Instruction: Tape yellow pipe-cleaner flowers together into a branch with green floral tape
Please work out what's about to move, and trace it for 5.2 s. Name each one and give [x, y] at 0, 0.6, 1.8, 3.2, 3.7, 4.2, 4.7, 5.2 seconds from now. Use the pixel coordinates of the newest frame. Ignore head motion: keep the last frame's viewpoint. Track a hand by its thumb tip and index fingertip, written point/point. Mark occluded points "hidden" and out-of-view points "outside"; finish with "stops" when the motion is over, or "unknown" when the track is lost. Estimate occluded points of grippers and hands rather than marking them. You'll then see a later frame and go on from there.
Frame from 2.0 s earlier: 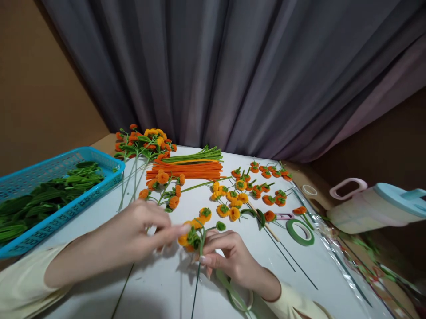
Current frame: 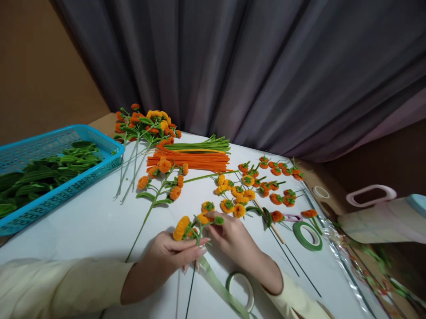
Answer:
yellow flower branch on wire stem: [198, 244] [198, 244] [198, 242] [204, 247] [207, 249] [207, 250] [207, 251] [204, 252]
yellow pipe-cleaner flower head: [204, 219] [229, 225] [217, 231] [235, 224] [249, 245] [228, 232] [226, 234] [223, 232]
left hand: [203, 251]/[208, 243] [205, 249]/[208, 261] [204, 246]/[206, 261] [206, 255]/[213, 252] [211, 259]/[214, 263] [211, 259]/[207, 279] [212, 266]/[207, 277] [208, 265]/[199, 274]
right hand: [209, 224]/[202, 220] [229, 243]/[229, 223] [225, 243]/[224, 211] [233, 243]/[234, 221] [238, 250]/[245, 228] [218, 245]/[227, 225] [215, 246]/[224, 226] [197, 272]/[210, 265]

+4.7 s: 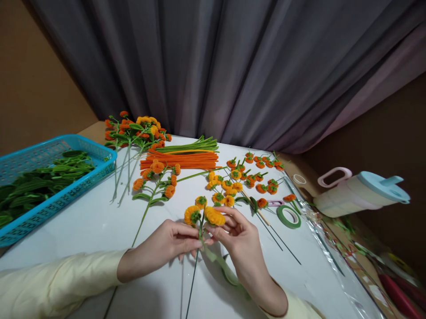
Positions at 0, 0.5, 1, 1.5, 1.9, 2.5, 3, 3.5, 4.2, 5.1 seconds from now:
yellow flower branch on wire stem: [200, 234] [198, 235] [200, 236] [198, 241] [200, 245] [200, 244] [201, 244] [203, 242] [205, 239] [205, 245]
yellow pipe-cleaner flower head: [214, 216] [213, 216] [209, 219] [205, 224] [216, 227] [208, 228] [209, 228] [219, 228] [222, 222] [230, 234]
left hand: [205, 244]/[202, 255] [202, 244]/[195, 253] [201, 245]/[200, 254] [204, 251]/[198, 263] [209, 260]/[198, 269] [206, 255]/[200, 269] [208, 255]/[200, 273] [205, 248]/[200, 260] [206, 246]/[202, 265] [212, 253]/[204, 264]
right hand: [205, 225]/[213, 211] [193, 249]/[204, 245] [201, 238]/[202, 250] [211, 246]/[198, 253] [205, 246]/[210, 258] [217, 259]/[199, 261] [231, 229]/[225, 230] [199, 209]/[204, 216] [225, 234]/[226, 209] [205, 229]/[202, 228]

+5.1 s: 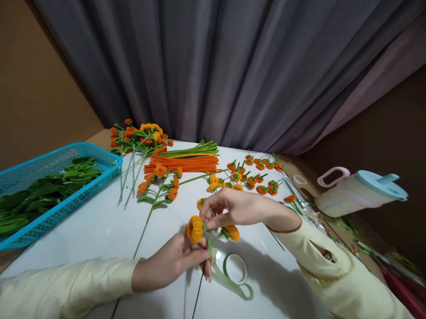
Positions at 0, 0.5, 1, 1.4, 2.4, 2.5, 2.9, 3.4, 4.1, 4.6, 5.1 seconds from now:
yellow flower branch on wire stem: [207, 243] [208, 240] [208, 238] [206, 238] [207, 240] [207, 242] [206, 241] [207, 239] [204, 241] [202, 234] [199, 234]
yellow pipe-cleaner flower head: [231, 232] [228, 229] [227, 225] [222, 220] [215, 227] [213, 226] [214, 229] [218, 227] [209, 229] [209, 220] [207, 221]
left hand: [214, 250]/[206, 261] [214, 249]/[208, 260] [211, 245]/[215, 228] [208, 243]/[213, 236] [211, 249]/[211, 254] [212, 249]/[211, 253] [215, 251]/[218, 246] [211, 251]/[213, 250] [221, 217]/[211, 227] [210, 208]/[212, 206] [206, 234]/[210, 216]
right hand: [207, 227]/[204, 227] [228, 249]/[219, 217] [229, 236]/[221, 217] [230, 232]/[220, 228] [218, 245]/[226, 236] [209, 252]/[220, 240] [209, 240]/[213, 254] [210, 243]/[210, 254] [205, 244]/[204, 254] [203, 237]/[207, 250] [199, 235]/[202, 251]

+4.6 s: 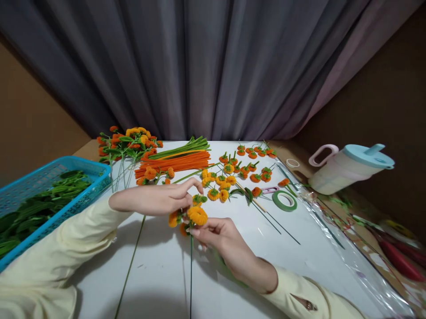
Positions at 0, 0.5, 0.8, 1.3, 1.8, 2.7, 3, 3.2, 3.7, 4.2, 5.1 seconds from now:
yellow flower branch on wire stem: [190, 229] [187, 230] [186, 234] [188, 234] [189, 237] [188, 238] [188, 239] [189, 239] [190, 238] [193, 236] [192, 241]
yellow pipe-cleaner flower head: [197, 215] [194, 217] [193, 221] [193, 218] [192, 223] [194, 224] [194, 225] [194, 225] [196, 225] [196, 220] [193, 226]
left hand: [196, 203]/[200, 201] [194, 229]/[198, 211] [190, 218]/[200, 216] [186, 219]/[199, 215] [191, 227]/[200, 219] [189, 223]/[202, 220] [189, 223]/[202, 220] [190, 226]/[202, 221] [192, 223]/[203, 220] [193, 215]/[204, 215] [190, 242]/[201, 221]
right hand: [191, 232]/[196, 244] [187, 231]/[192, 246] [188, 234]/[189, 244] [187, 235]/[192, 248] [186, 239]/[193, 247] [187, 239]/[190, 241] [185, 246]/[185, 237] [185, 241]/[189, 243] [191, 238]/[194, 243] [191, 235]/[200, 245] [195, 237]/[201, 252]

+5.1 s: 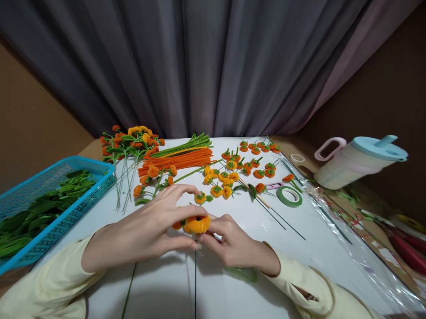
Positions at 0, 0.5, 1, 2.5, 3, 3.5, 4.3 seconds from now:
yellow flower branch on wire stem: [196, 237] [193, 237] [192, 232] [189, 234] [189, 236] [191, 235] [196, 247]
yellow pipe-cleaner flower head: [197, 223] [192, 224] [192, 217] [189, 217] [190, 220] [189, 220] [188, 234]
left hand: [194, 239]/[205, 218] [188, 221]/[195, 227] [187, 218]/[192, 225] [185, 219]/[183, 221] [191, 224]/[183, 222] [185, 221]/[183, 221] [191, 228]/[193, 237]
right hand: [199, 234]/[205, 249] [195, 237]/[205, 248] [187, 232]/[193, 240] [195, 236]/[196, 247] [196, 235]/[198, 247] [194, 234]/[199, 242] [196, 241]/[202, 253]

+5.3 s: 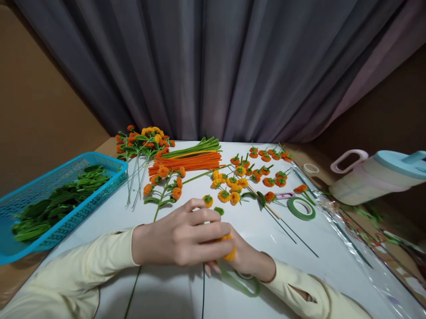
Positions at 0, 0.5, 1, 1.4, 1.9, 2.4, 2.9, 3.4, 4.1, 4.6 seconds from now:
yellow flower branch on wire stem: [204, 268] [202, 241] [200, 240] [196, 242] [199, 237] [198, 234] [199, 231] [200, 233] [202, 241] [199, 239]
yellow pipe-cleaner flower head: [228, 247] [224, 240] [219, 232] [216, 248] [220, 240] [219, 232] [221, 233] [221, 233] [223, 239] [219, 231]
left hand: [220, 247]/[233, 248] [198, 249]/[206, 224] [204, 238]/[202, 229] [200, 247]/[199, 245] [204, 232]/[200, 239] [206, 230]/[203, 231] [208, 220]/[202, 224] [208, 223]/[204, 227] [206, 228]/[209, 233] [200, 225]/[207, 235]

